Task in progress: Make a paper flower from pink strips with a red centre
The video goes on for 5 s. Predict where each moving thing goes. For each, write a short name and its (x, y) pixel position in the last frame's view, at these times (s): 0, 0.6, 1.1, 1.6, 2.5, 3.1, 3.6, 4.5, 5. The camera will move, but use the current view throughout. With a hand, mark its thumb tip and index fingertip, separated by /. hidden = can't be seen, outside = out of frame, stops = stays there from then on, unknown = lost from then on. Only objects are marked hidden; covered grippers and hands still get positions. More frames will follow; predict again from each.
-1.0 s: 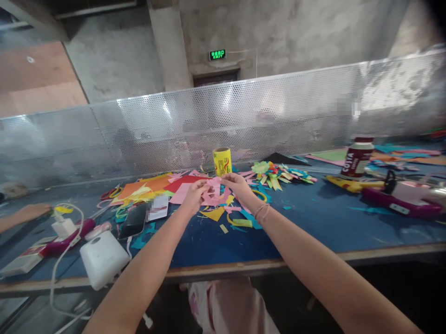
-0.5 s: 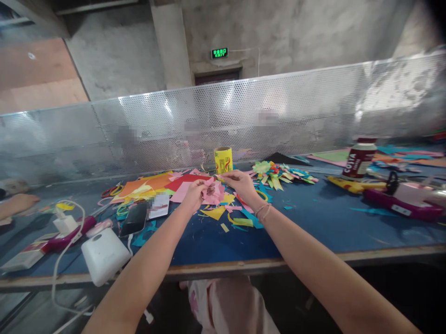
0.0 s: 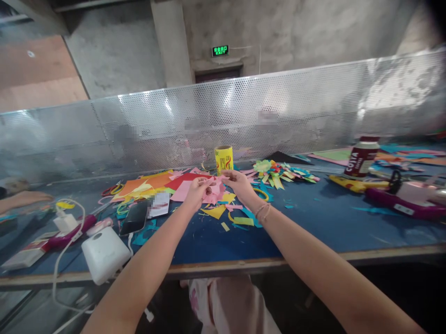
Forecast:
pink pleated paper ring: (214, 190) (213, 192) (213, 191) (212, 189) (211, 189) (213, 190) (214, 192) (217, 215) (218, 218)
left hand: (214, 179)/(210, 181) (217, 183)/(214, 183) (214, 179)/(212, 182) (210, 176)/(206, 182) (208, 176)/(205, 179) (210, 180)/(208, 180) (211, 181)/(210, 182) (223, 202)/(217, 207) (221, 203)/(219, 206)
right hand: (222, 180)/(221, 174) (218, 182)/(219, 179) (220, 178)/(220, 176) (216, 183)/(215, 183) (215, 181)/(213, 181) (218, 179)/(216, 181) (219, 181)/(220, 184) (359, 167)/(357, 167) unknown

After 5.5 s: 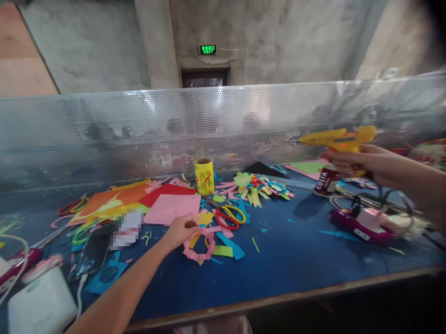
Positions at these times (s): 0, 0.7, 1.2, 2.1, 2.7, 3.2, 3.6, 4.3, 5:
pink pleated paper ring: (199, 244) (200, 245) (199, 252) stops
yellow hot glue gun: hidden (223, 216) (244, 203) (234, 214) (222, 224) stops
left hand: (198, 229)/(199, 229) (200, 232)/(203, 228) (203, 235)/(206, 233) (198, 223)/(200, 226) (198, 227)/(197, 228) (198, 224)/(197, 228) (191, 224)/(189, 228) (198, 236)/(193, 231) (197, 234)/(200, 230)

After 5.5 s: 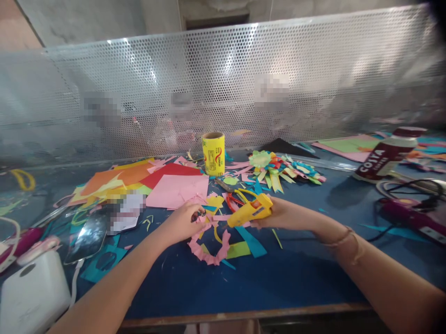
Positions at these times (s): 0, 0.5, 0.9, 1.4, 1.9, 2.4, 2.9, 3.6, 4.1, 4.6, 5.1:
pink pleated paper ring: (210, 241) (211, 242) (210, 242) (209, 241) (208, 240) (206, 232) (202, 218) (202, 223) (202, 215) stops
yellow hot glue gun: (252, 211) (251, 215) (251, 214) (255, 210) (281, 181) (288, 188) stops
left hand: (205, 223)/(207, 217) (205, 222)/(206, 216) (204, 222)/(205, 217) (204, 222)/(202, 219) (192, 209)/(194, 206) (195, 212)/(192, 217) (189, 199)/(192, 202) (201, 211)/(200, 203) (200, 202)/(198, 202) (203, 203)/(201, 203) (203, 203)/(203, 203)
right hand: (249, 226)/(237, 213) (252, 228)/(242, 219) (254, 228)/(242, 220) (258, 223)/(248, 216) (284, 189)/(280, 183) (250, 194)/(244, 196) (203, 198)/(196, 191) (209, 184)/(208, 186) (215, 201)/(215, 202) stops

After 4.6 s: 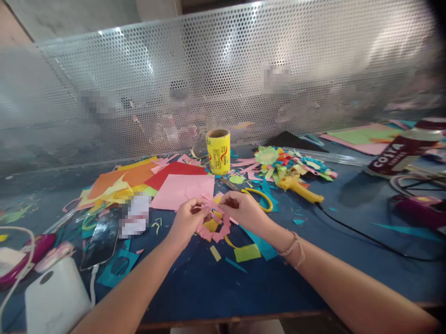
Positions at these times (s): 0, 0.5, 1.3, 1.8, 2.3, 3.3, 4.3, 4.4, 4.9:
pink pleated paper ring: (213, 220) (213, 219) (208, 211) (209, 211) (209, 211) (215, 212) stops
left hand: (211, 207)/(209, 206) (212, 207)/(210, 207) (206, 201)/(201, 201) (204, 199)/(199, 201) (204, 199)/(199, 203) (207, 202)/(204, 203) (210, 204)/(206, 205) stops
right hand: (221, 206)/(221, 208) (222, 205)/(221, 207) (219, 211)/(219, 197) (222, 205)/(220, 197) (219, 203)/(219, 199) (221, 201)/(225, 201) stops

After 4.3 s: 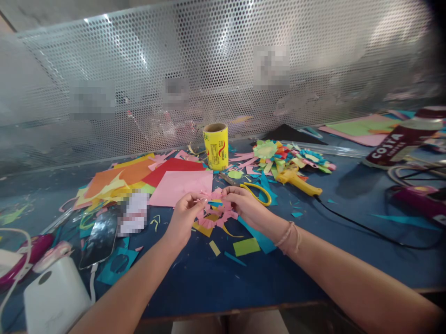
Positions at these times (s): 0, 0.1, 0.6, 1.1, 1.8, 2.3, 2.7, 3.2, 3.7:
pink pleated paper ring: (215, 209) (215, 209) (215, 209) (216, 209) (216, 209) (216, 210) (216, 209) (215, 204) (201, 191)
left hand: (208, 200)/(204, 201) (208, 200)/(205, 201) (209, 201)/(205, 201) (210, 201)/(205, 202) (209, 202)/(206, 203) (204, 202)/(204, 204) (207, 204)/(204, 200) (207, 200)/(201, 196) (193, 191)/(187, 188)
right hand: (222, 198)/(224, 198) (222, 198)/(224, 198) (223, 197)/(226, 198) (221, 197)/(225, 197) (218, 201)/(225, 201) (219, 202)/(223, 201) (221, 198)/(224, 199) (223, 200)/(222, 191) (238, 175)/(242, 179)

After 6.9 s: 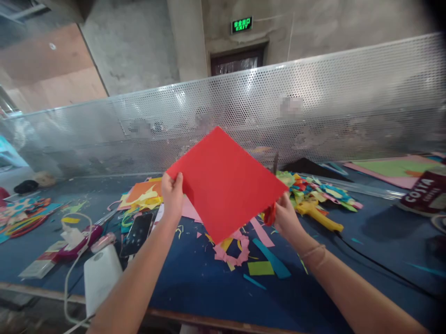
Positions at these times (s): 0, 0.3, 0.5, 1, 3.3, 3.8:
red paper sheet: (224, 183) (225, 188) (220, 189) (237, 184) (198, 173) (207, 177)
scissors with red and yellow handles: (272, 197) (271, 199) (267, 197) (274, 202) (263, 206) (268, 206)
left hand: (181, 172)/(177, 170) (188, 183)/(186, 184) (187, 185)/(185, 184) (220, 201)/(216, 196) (212, 202)/(202, 191) (220, 210)/(213, 200)
right hand: (263, 198)/(269, 190) (268, 193)/(267, 191) (263, 194)/(265, 193) (261, 199)/(268, 194) (253, 202)/(255, 208) (256, 197)/(256, 206)

